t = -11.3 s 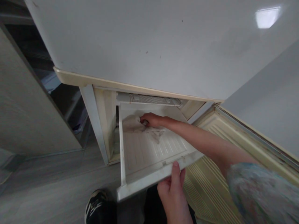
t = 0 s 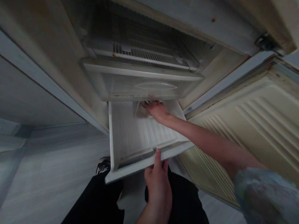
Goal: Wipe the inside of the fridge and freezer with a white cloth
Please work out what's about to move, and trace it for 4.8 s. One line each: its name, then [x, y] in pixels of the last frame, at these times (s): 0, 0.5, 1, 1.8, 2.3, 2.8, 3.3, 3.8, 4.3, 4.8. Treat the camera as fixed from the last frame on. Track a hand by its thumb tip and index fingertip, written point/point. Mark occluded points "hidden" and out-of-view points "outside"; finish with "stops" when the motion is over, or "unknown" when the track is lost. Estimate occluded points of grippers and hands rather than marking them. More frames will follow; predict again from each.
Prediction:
white cloth: [142, 110] [148, 123] [151, 105] [153, 105] [168, 130] [121, 109] [120, 154] [150, 144] [170, 138] [140, 151]
left hand: [158, 151]/[158, 149] [159, 151]/[158, 149] [159, 151]/[159, 149] [159, 150]/[159, 148] [159, 150]/[159, 149] [159, 151]/[162, 152] [157, 152]/[157, 149] [160, 151]/[160, 150] [160, 150]/[160, 150] [169, 153]/[162, 149]
right hand: [150, 111]/[144, 106] [146, 122]/[144, 124] [154, 103]/[154, 102] [158, 103]/[156, 105] [169, 132]/[169, 130] [122, 101]/[119, 104] [123, 160]/[123, 155] unknown

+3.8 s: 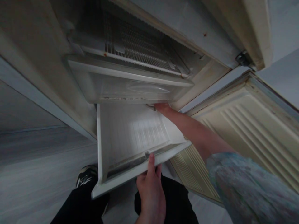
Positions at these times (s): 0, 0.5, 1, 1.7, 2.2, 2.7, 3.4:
white cloth: [141, 149] [162, 141] [131, 156] [196, 206] [193, 210] [191, 201] [195, 210]
white plastic freezer drawer: [138, 143] [137, 139] [135, 139] [139, 131] [135, 118] [135, 108] [135, 108]
white plastic freezer drawer: hidden hidden hidden hidden [183, 132] [183, 132] [165, 138]
left hand: [152, 155]/[152, 155] [152, 155]/[152, 155] [161, 158]/[154, 154] [157, 148]/[152, 146] [144, 119]/[144, 112] [137, 123]/[134, 119] [135, 134]/[135, 134]

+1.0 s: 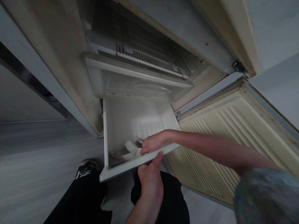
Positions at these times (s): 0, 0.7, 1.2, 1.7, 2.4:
white cloth: [132, 150] [190, 189] [187, 196] [186, 189] [189, 195]
white plastic freezer drawer: [136, 134] [141, 126] [137, 115] [137, 106] [137, 106]
white plastic freezer drawer: hidden hidden [182, 127] [182, 127] [165, 133]
left hand: [160, 152]/[154, 148] [156, 143]/[152, 141] [146, 116]/[145, 109] [138, 119]/[136, 115] [135, 131]/[135, 130]
right hand: [142, 156]/[148, 158] [210, 190]/[204, 199] [200, 211]/[198, 219] [201, 206]/[199, 215] [206, 212]/[202, 216]

